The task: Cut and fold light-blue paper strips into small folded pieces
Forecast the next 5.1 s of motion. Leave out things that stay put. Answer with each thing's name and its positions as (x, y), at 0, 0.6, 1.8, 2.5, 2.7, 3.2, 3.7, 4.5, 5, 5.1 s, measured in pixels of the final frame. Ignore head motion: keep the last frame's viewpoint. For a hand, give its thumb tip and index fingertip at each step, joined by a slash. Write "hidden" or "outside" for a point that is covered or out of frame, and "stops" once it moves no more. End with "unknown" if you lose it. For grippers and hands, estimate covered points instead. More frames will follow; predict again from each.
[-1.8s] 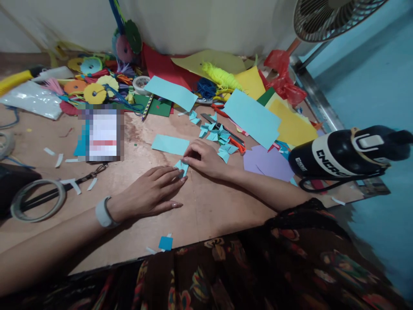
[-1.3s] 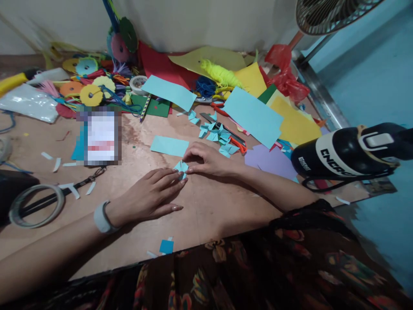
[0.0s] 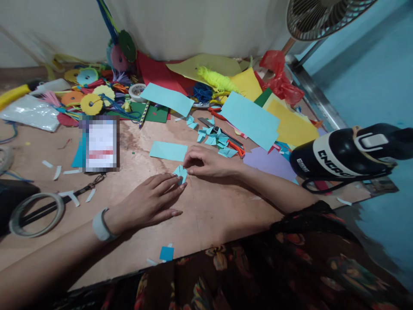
small folded light-blue paper: (181, 173) (181, 174) (180, 177) (181, 174) (181, 174) (181, 175) (180, 183) (171, 180) (169, 171) (170, 172)
left hand: (178, 213)/(186, 188) (181, 210)/(187, 180) (181, 216)/(184, 206) (184, 220)/(186, 189) (183, 220)/(186, 188) (183, 219)/(186, 190) (173, 200)/(182, 191) (162, 185)/(172, 176) (163, 179)/(168, 180) (164, 179)/(165, 189)
right hand: (189, 170)/(186, 169) (186, 170)/(186, 168) (187, 170)/(186, 168) (186, 179)/(184, 168) (187, 175)/(185, 169) (188, 170)/(185, 168) (183, 162)/(178, 145) (179, 186)/(170, 179) (176, 172)/(177, 177) (180, 169)/(176, 173)

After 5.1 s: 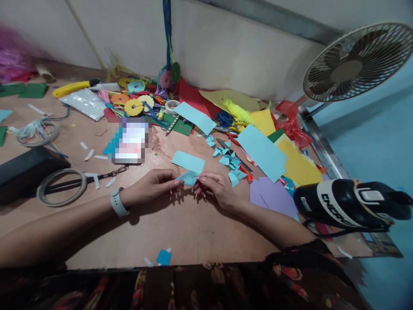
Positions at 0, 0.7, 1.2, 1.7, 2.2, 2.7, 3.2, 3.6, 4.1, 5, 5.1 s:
small folded light-blue paper: (188, 177) (187, 194) (190, 187) stops
left hand: (184, 182)/(181, 192) (189, 180)/(183, 186) (177, 193)/(191, 184) (179, 196)/(187, 190) (179, 200)/(194, 196) (179, 200)/(191, 198) (180, 202)/(190, 200) (181, 201)/(193, 198) (185, 200)/(193, 196) stops
right hand: (198, 178)/(192, 180) (194, 199)/(189, 199) (194, 190)/(191, 190) (194, 192)/(192, 189) (196, 194)/(195, 192) (193, 189)/(196, 190) (192, 185)/(195, 187) (193, 183)/(194, 182) (198, 188)/(195, 182) (202, 188)/(194, 182) (203, 188)/(194, 182)

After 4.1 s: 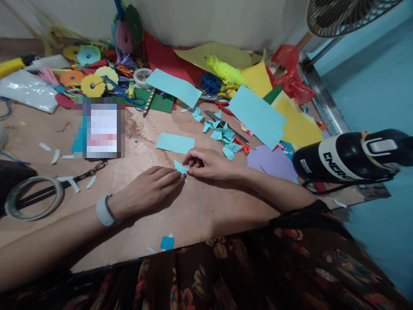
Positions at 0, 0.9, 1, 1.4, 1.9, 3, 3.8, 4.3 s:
left hand: (177, 187)/(186, 181) (178, 186)/(185, 178) (178, 186)/(185, 178) (175, 183)/(184, 173) (179, 180)/(182, 173) (180, 180)/(175, 178) (180, 184)/(179, 178) (177, 187)/(182, 178)

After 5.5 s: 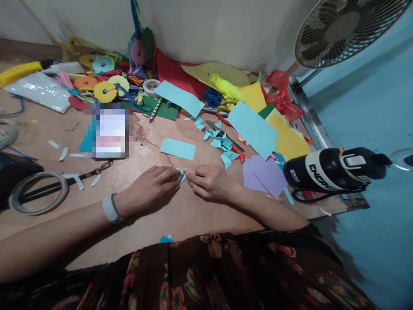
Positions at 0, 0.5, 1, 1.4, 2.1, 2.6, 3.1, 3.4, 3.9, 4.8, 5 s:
small folded light-blue paper: (181, 175) (182, 176) (183, 174) (179, 173) (181, 178) (186, 172) (185, 170) stops
left hand: (175, 188)/(182, 181) (176, 188)/(181, 183) (177, 187)/(182, 180) (174, 184)/(184, 169) (178, 183)/(183, 183) (186, 161)/(191, 171) (186, 168)/(188, 177) (185, 166)/(189, 175) (186, 169)/(190, 175) (185, 173)/(190, 172) (187, 177)/(191, 172)
right hand: (191, 182)/(185, 176) (197, 182)/(194, 183) (193, 181)/(189, 177) (190, 175)/(185, 174) (184, 182)/(178, 175) (187, 173)/(179, 175) (182, 181)/(178, 181) (181, 179)/(178, 179) (182, 176)/(183, 179) (185, 174)/(190, 162) (185, 173)/(190, 163)

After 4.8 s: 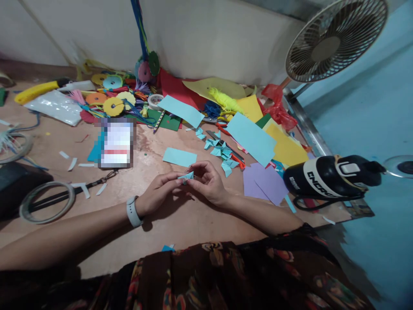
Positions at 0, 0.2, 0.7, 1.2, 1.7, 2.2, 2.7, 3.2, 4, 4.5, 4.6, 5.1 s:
small folded light-blue paper: (187, 177) (186, 177) (183, 174) (185, 177) (186, 183) (186, 190) (188, 180) (189, 180) (188, 186) (188, 174) (188, 173) (188, 178)
left hand: (188, 181)/(192, 181) (190, 185)/(193, 180) (188, 178)/(188, 171) (188, 181)/(186, 168) (190, 185)/(190, 173) (190, 193)/(191, 174) (191, 184)/(190, 197) (192, 188)/(188, 200) (190, 189)/(185, 201) (187, 179)/(188, 173) (186, 178)/(187, 173) (183, 179)/(186, 178)
right hand: (187, 182)/(192, 170) (187, 181)/(192, 171) (191, 174)/(195, 172) (190, 173)/(194, 179) (190, 178)/(193, 186) (184, 188)/(191, 195) (190, 176)/(193, 185) (190, 177)/(195, 186) (191, 183)/(195, 192) (191, 175)/(194, 180) (191, 176)/(193, 179) (191, 179)/(192, 181)

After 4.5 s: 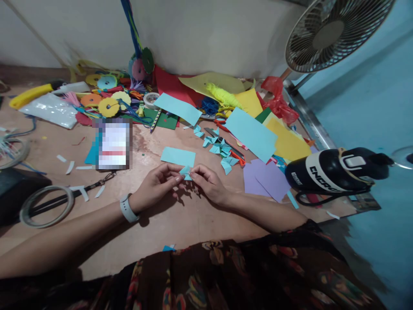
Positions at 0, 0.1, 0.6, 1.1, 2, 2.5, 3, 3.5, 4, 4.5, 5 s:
small folded light-blue paper: (186, 173) (185, 173) (186, 178) (187, 180) (183, 190) (185, 188) (187, 184) (184, 179) stops
left hand: (184, 179)/(185, 172) (183, 178)/(185, 172) (180, 179)/(184, 177) (184, 179)/(179, 171) (186, 186)/(179, 201) (184, 185)/(178, 198) (187, 192)/(189, 185) (187, 184)/(185, 190) (186, 181)/(184, 187) stops
right hand: (189, 174)/(192, 179) (189, 176)/(192, 178) (189, 178)/(190, 180) (190, 178)/(191, 184) (185, 191)/(188, 197) (186, 189)/(192, 196) (189, 182)/(194, 188) (189, 181)/(193, 190) (190, 179)/(194, 185) (190, 179)/(190, 182) (189, 180)/(189, 178)

